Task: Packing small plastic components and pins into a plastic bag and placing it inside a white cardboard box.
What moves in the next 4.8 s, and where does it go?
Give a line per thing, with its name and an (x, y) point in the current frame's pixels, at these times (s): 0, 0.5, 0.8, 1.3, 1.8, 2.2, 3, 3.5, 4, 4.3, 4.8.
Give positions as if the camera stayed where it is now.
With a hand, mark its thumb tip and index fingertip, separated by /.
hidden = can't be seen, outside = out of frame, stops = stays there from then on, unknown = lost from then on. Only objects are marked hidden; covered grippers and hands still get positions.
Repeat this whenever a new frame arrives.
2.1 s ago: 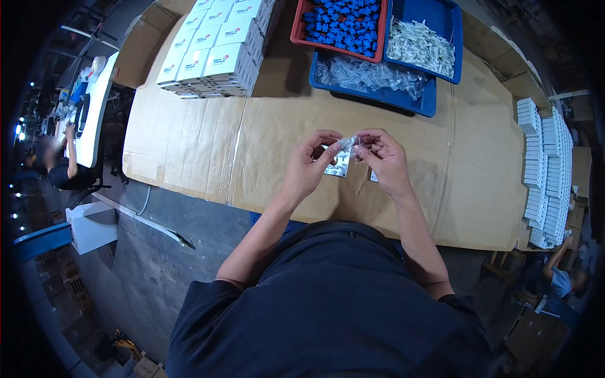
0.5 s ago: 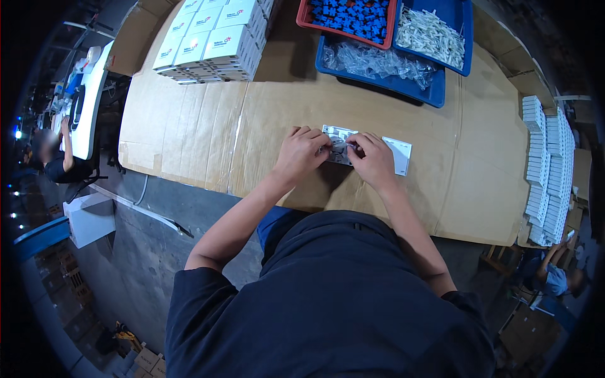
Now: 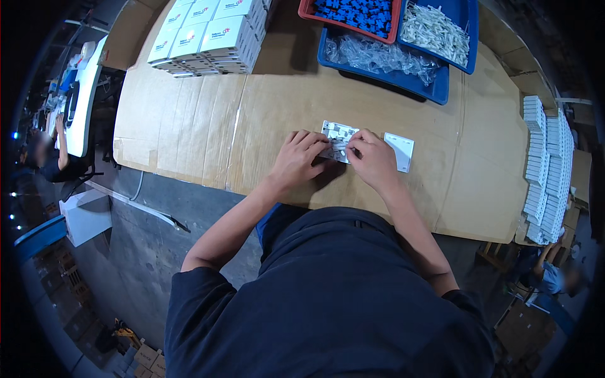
blue plastic connector: hidden hidden hidden hidden hidden hidden hidden hidden outside (508, 28) (520, 80)
left hand: (327, 162)/(327, 146) (333, 162)/(328, 148) (334, 163)/(329, 147) (330, 164)/(335, 150) (337, 165)/(328, 121) (337, 165)/(328, 121) (335, 160)/(323, 125) (334, 160)/(323, 126) (335, 163)/(325, 125) (338, 163)/(331, 128) (341, 166)/(333, 128)
right hand: (350, 150)/(353, 149) (352, 150)/(355, 150) (354, 153)/(352, 146) (362, 149)/(361, 142) (381, 105)/(382, 101) (388, 3)/outside outside outside outside (516, 42)/(506, 28) (525, 102)/(523, 77)

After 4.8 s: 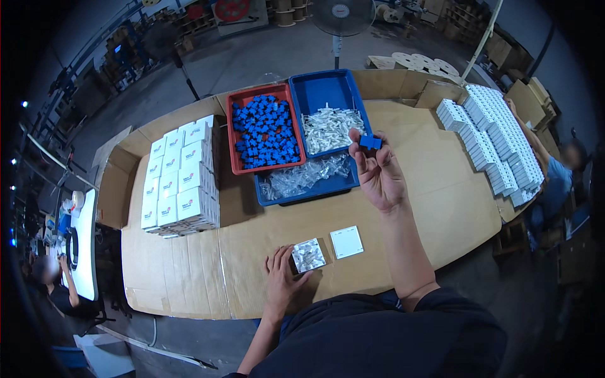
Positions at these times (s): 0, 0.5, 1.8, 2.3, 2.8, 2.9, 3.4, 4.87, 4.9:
small clear plastic bag of pins: (308, 257) (308, 257) (308, 257) (308, 257) (309, 256) (306, 257) (293, 256) (307, 256) (307, 256)
white square box lid with logo: (346, 242) (346, 242) (346, 242) (346, 242) (341, 240) (342, 234) (346, 222) (296, 250) (296, 251)
blue plastic connector: (371, 142) (349, 165) (295, 250) (297, 245) (302, 241) (301, 241) (310, 261) (325, 257) (325, 257)
left hand: (310, 273)/(291, 249) (310, 275)/(293, 252) (313, 271)/(290, 245) (310, 271)/(288, 246) (318, 270)/(292, 246) (315, 270)/(290, 246) (275, 258)/(294, 244) (282, 252)/(310, 241) (283, 252)/(310, 241)
right hand: (386, 152)/(376, 134) (367, 170)/(351, 154) (306, 256)/(301, 248) (324, 256)/(314, 239) (354, 248)/(348, 233) (353, 239)/(350, 230) (346, 228)/(352, 206) (303, 248)/(293, 244) (303, 249)/(293, 245)

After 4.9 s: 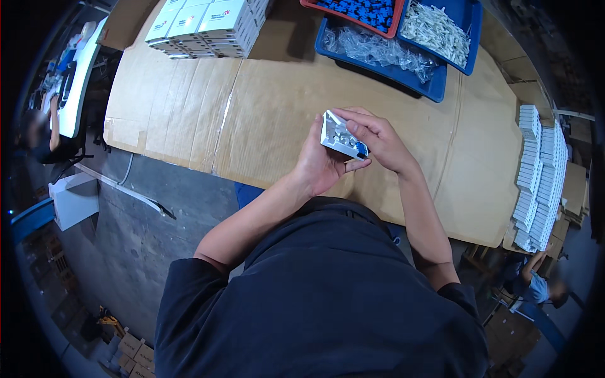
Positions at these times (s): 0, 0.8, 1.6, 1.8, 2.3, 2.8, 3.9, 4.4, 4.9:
white square box lid with logo: (344, 121) (345, 130) (340, 131) (341, 131) (356, 122) (346, 123) (341, 128) (335, 132) (361, 138)
left hand: (317, 116)/(354, 120) (326, 121)/(355, 128) (324, 122)/(353, 129) (325, 122)/(353, 129) (328, 117)/(362, 124) (326, 118)/(356, 123) (326, 121)/(355, 126) (322, 121)/(351, 126) (344, 119)/(361, 125)
right hand: (349, 123)/(335, 113) (343, 123)/(330, 123) (344, 130)/(332, 120) (345, 129)/(333, 122) (365, 114)/(347, 111) (349, 120)/(336, 118) (348, 127)/(336, 120) (342, 136)/(332, 120) (348, 165)/(354, 112)

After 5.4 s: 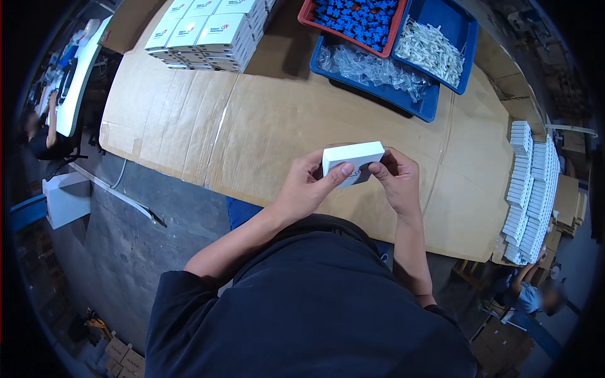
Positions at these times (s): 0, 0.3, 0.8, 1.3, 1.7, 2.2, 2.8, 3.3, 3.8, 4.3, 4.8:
white square box base: (353, 159) (343, 152) (363, 158) (359, 163) (357, 166) (360, 158) (353, 168) (349, 159) (358, 154) (358, 159) (352, 144)
left hand: (349, 167)/(353, 153) (342, 164)/(347, 143) (350, 177)/(345, 135) (350, 177)/(352, 153) (348, 180)/(350, 157) (346, 175)/(345, 145) (350, 181)/(354, 160) (349, 178)/(346, 157) (352, 171)/(347, 147) (346, 174)/(346, 154) (320, 141)/(335, 140)
right hand: (367, 165)/(367, 154) (358, 170)/(360, 150) (364, 168)/(376, 141) (363, 183)/(370, 155) (360, 186)/(369, 159) (366, 179)/(376, 149) (357, 180)/(364, 158) (361, 179)/(371, 152) (368, 172)/(380, 147) (368, 174)/(373, 157) (386, 154)/(390, 124)

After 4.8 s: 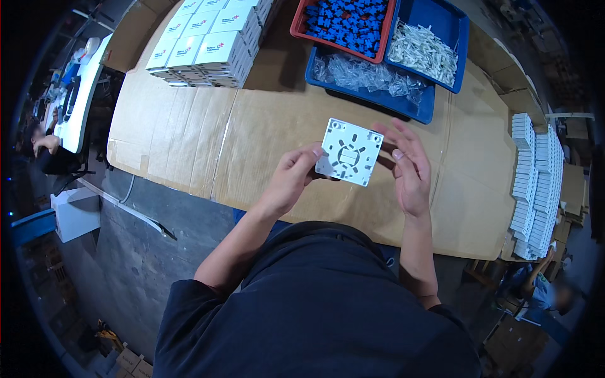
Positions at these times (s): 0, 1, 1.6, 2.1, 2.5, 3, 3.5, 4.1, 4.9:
white square box base: (350, 152) (355, 153) (352, 168) (349, 138) (377, 149) (418, 150) (435, 160) (501, 238) (528, 261)
white square box lid with logo: hidden hidden hidden hidden hidden (413, 147) (429, 159) hidden hidden
left hand: (318, 151)/(333, 149) (338, 162)/(341, 156) (336, 165)/(363, 169) (356, 163)/(349, 138) (361, 167)/(358, 147) (376, 184)/(377, 161) (376, 189)/(381, 173) (402, 217)/(413, 210) (399, 227)/(416, 215)
right hand: (383, 159)/(384, 130) (371, 147)/(370, 143) (371, 150)/(360, 142) (359, 161)/(372, 142) (390, 152)/(387, 142) (398, 163)/(433, 137) (426, 172)/(432, 157) (498, 242)/(499, 243) (529, 257)/(529, 261)

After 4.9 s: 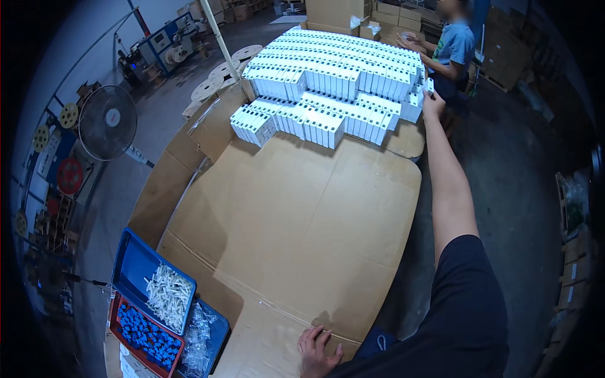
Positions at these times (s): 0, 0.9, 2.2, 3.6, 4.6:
white square box base: (429, 89) (405, 92) hidden hidden hidden
left hand: (338, 345)/(328, 331) (341, 340)/(330, 330) outside outside outside
right hand: (423, 89)/(429, 86) (412, 100)/(413, 97) (267, 357)/(265, 354) (123, 356)/(118, 357) (107, 351)/(107, 355)

